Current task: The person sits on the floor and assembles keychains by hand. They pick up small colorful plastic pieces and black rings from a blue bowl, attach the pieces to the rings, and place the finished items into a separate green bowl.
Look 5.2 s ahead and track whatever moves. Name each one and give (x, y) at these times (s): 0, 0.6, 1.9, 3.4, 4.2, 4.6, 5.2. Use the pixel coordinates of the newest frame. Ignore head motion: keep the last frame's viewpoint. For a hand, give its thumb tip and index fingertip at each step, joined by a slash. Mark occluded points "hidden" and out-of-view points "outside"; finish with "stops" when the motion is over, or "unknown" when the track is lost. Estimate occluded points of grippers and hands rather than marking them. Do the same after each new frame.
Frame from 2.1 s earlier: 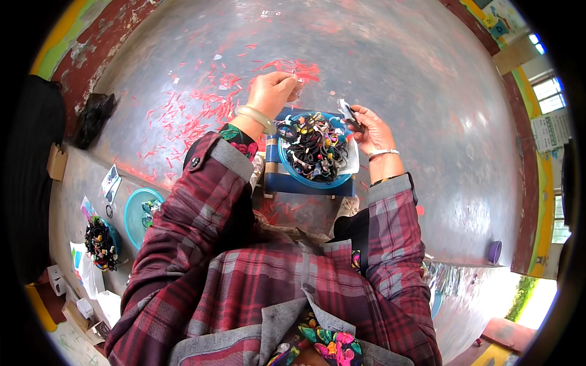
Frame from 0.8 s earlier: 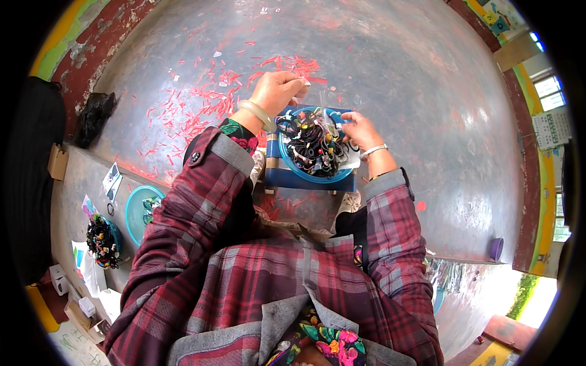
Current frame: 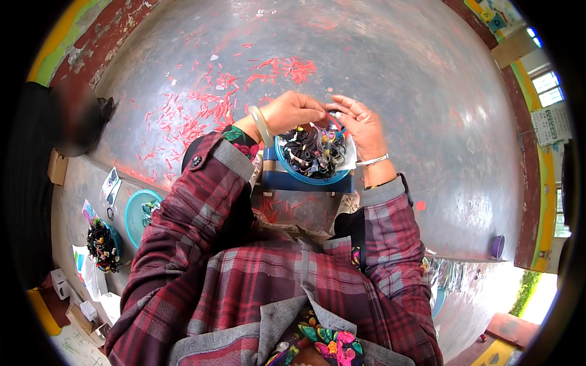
black hair tie ring: (335, 116) (338, 98) (330, 117) (327, 126) (319, 113) (315, 110) (314, 108)
small clear plastic bag: (329, 128) (331, 122) (328, 125) (329, 119) (319, 103) (315, 101) (314, 99)
red adhesive backing strip: (322, 91) (332, 98) hidden (332, 98) (318, 82) (311, 78) (310, 74)
left hand: (322, 113)/(328, 117) (314, 94)/(325, 99) (318, 109)/(319, 113) (325, 103)/(329, 106) (307, 89)/(313, 93) (305, 86)/(311, 90) (302, 82)/(311, 86)
right hand: (337, 116)/(335, 97) (350, 104)/(346, 99) (345, 116)/(342, 108) (339, 114)/(338, 114) (333, 115)/(330, 118) (328, 121)/(325, 123) (328, 121)/(323, 124)

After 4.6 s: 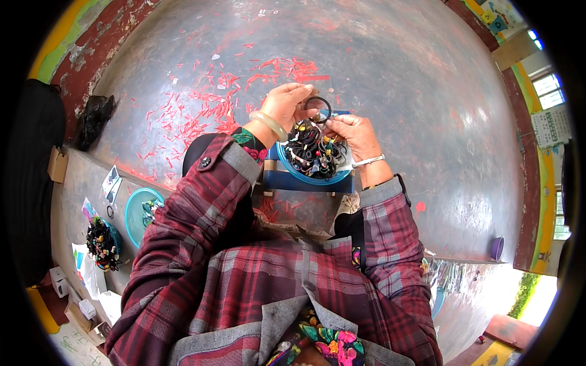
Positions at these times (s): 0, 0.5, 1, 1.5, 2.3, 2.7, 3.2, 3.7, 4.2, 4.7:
small clear plastic bag: (317, 101) (315, 98) (320, 107) (330, 116) (328, 119) hidden hidden hidden (331, 117) hidden
red adhesive backing strip: (313, 78) (312, 73) (324, 88) (331, 109) hidden hidden hidden hidden hidden hidden
left hand: (307, 86)/(313, 90) (304, 81)/(313, 85) (313, 93)/(322, 96) (328, 112)/(335, 111) (328, 113)/(333, 114) (328, 118)/(333, 119) (326, 124)/(325, 123) (328, 123)/(328, 122) stops
right hand: (330, 121)/(326, 122) (329, 121)/(324, 124) (343, 111)/(343, 104) (337, 115)/(338, 107) (336, 116)/(337, 110) (334, 118)/(335, 111) (333, 120)/(336, 120) (334, 120)/(335, 117) (337, 117)/(340, 110) (334, 119)/(337, 117)

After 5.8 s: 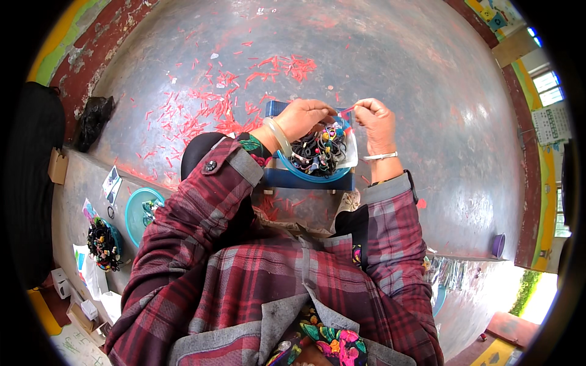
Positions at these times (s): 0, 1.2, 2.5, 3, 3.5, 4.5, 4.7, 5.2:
black hair tie ring: hidden (314, 122) (316, 123) (317, 124) (324, 121) (333, 131) stops
red adhesive backing strip: (346, 111) (412, 122) (416, 115) hidden hidden hidden hidden hidden
left hand: (325, 110)/(335, 114) (316, 103)/(325, 105) (317, 105)/(326, 109) (320, 105)/(329, 109) (319, 96)/(332, 97) (327, 105)/(336, 111) (327, 105)/(337, 111) (324, 99)/(338, 110)
right hand: (357, 108)/(355, 107) (410, 120)/(404, 132) (421, 121)/(412, 119) (433, 116)/(419, 117) (344, 115)/(343, 111) (349, 115)/(344, 105) (349, 115)/(344, 106) (353, 114)/(347, 110)

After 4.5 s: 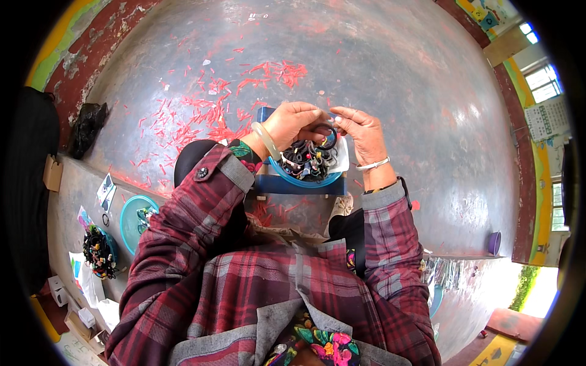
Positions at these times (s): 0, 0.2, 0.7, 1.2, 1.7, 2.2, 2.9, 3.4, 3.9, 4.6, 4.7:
black hair tie ring: (323, 136) (323, 136) (326, 138) (322, 135) (321, 130) (322, 133) (319, 139) (321, 135) (321, 133) (228, 100) (161, 123)
small clear plastic bag: (324, 128) (324, 129) (327, 131) (326, 129) (323, 130) (324, 132) (322, 135) (323, 133) (322, 132) (230, 90) (160, 112)
left hand: (317, 111)/(326, 117) (317, 111)/(326, 117) (314, 105)/(327, 116) (315, 110)/(322, 115) (320, 112)/(324, 116) (319, 110)/(325, 116) (324, 115)/(323, 120) (319, 110)/(321, 115) (318, 108)/(321, 114) (208, 90)/(216, 89) (146, 116)/(155, 112)
right hand: (338, 120)/(334, 110) (338, 120)/(333, 111) (342, 120)/(336, 116) (341, 119)/(334, 112) (333, 118)/(333, 113) (336, 116)/(336, 118) (335, 117)/(333, 120) (339, 113)/(337, 116) (338, 114)/(335, 119) (361, 110)/(356, 116) (356, 110)/(352, 117)

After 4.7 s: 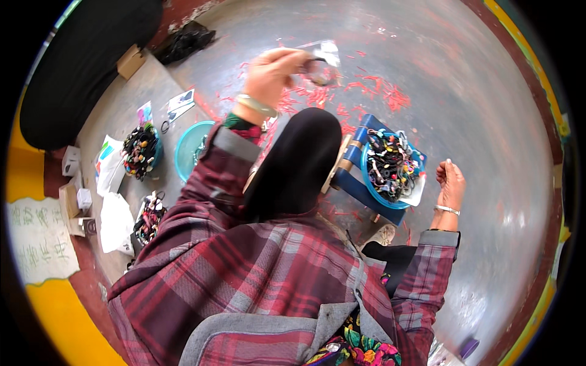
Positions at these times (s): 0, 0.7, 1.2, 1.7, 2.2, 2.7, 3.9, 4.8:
black hair tie ring: (319, 71) hidden hidden (212, 152) stops
small clear plastic bag: (321, 62) hidden hidden (219, 149) stops
small clear plastic bag: hidden hidden hidden (416, 184) (416, 184) (415, 182) (422, 152) (428, 147)
left hand: (299, 57)/(306, 59) (183, 132)/(180, 129) (373, 91)/(377, 94) (408, 157)/(405, 154) (407, 156)/(404, 153) (407, 156)/(405, 153) (416, 147)/(417, 152) (418, 150)/(420, 153)
right hand: (448, 160)/(443, 164) (433, 158)/(428, 163) (444, 160)/(438, 166) (429, 186)/(431, 191) (416, 187)/(423, 188) (421, 187)/(422, 187) (425, 165)/(421, 164) (423, 164)/(423, 164)

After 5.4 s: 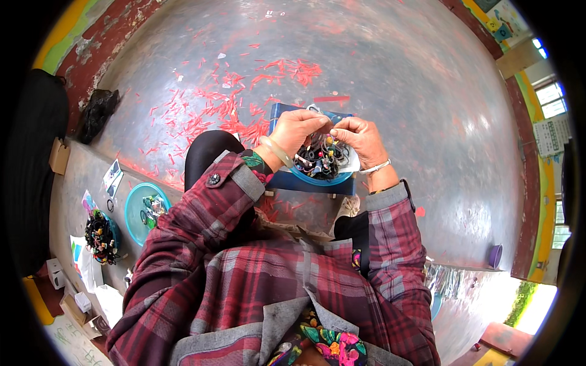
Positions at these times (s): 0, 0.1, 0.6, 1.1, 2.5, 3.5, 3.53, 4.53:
small clear plastic bag: (331, 114) (330, 116) (332, 116) (331, 118) (339, 112) (320, 121) (320, 121) (332, 127)
right hand: (334, 132)/(335, 131) (334, 131)/(334, 128) (336, 129)/(335, 125) (342, 124)/(337, 124) (344, 124)/(353, 129) (333, 138)/(333, 135) (332, 138)/(333, 136) (354, 118)/(342, 124)

